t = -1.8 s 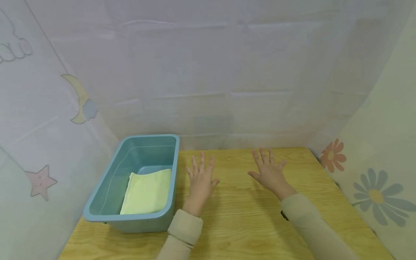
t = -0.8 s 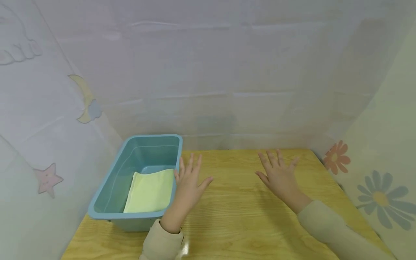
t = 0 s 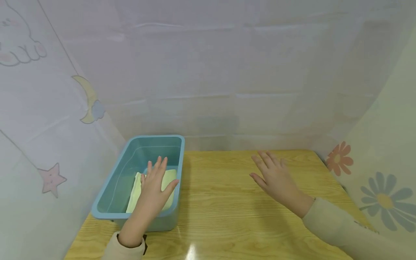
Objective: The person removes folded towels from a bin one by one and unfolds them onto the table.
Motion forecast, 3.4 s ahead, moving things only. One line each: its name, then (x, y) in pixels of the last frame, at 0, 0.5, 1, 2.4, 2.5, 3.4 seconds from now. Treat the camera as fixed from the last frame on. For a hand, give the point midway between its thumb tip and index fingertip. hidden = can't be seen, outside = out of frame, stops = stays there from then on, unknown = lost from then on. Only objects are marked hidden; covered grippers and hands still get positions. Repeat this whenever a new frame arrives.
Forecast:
left hand: (176, 170) (147, 171) (127, 173) (103, 185) stops
right hand: (255, 165) (243, 164) (227, 165) (180, 163) (175, 163) (137, 158)

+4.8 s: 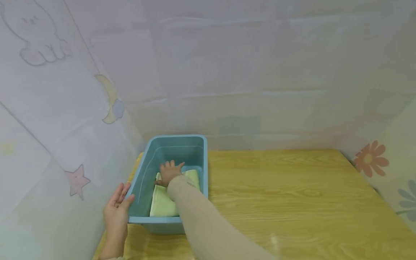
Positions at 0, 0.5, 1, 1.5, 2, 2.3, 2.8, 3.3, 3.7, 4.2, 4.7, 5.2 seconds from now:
pale yellow towel: (175, 194) (175, 194) (175, 194) (176, 195) (176, 195) (176, 194) (176, 194) (176, 193) (177, 193) (178, 185) (177, 167) (177, 150)
right hand: (160, 175) (164, 182) (166, 184) (168, 187) (167, 188) (166, 185) (167, 183) (168, 182) (168, 181) (168, 173) (165, 159) (167, 143)

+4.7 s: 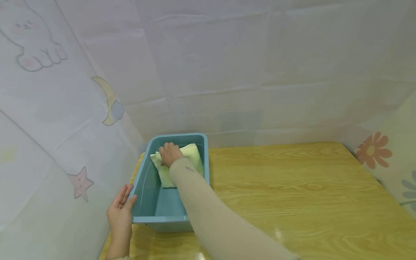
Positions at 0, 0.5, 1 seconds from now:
pale yellow towel: (178, 166) (177, 150) (177, 134)
right hand: (167, 159) (167, 142) (166, 124)

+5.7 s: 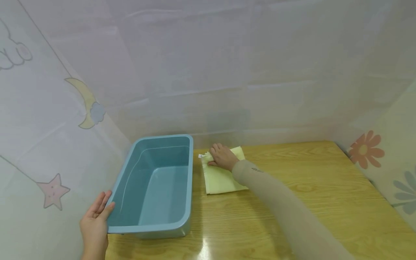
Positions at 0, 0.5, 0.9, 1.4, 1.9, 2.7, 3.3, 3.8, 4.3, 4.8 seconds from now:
left hand: (110, 198) (109, 198) (110, 199) (109, 199) (110, 196) (124, 203) (151, 216) (165, 221) (172, 223) (177, 224)
right hand: (216, 160) (216, 160) (217, 161) (216, 161) (226, 170) (215, 183) (209, 185) (209, 188) (210, 187) (220, 178)

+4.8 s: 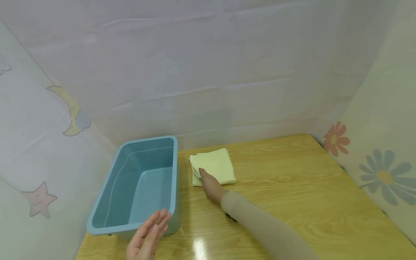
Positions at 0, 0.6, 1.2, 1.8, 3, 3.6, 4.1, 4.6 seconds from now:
pale yellow towel: (213, 168) (213, 169) (215, 168) (221, 167) (235, 167) stops
left hand: (162, 216) (171, 216) (191, 209) (195, 200) (196, 184) (199, 183) (200, 183) (197, 172)
right hand: (206, 175) (217, 164) (234, 159) (249, 153) (283, 160) (283, 161) (286, 168) (277, 158)

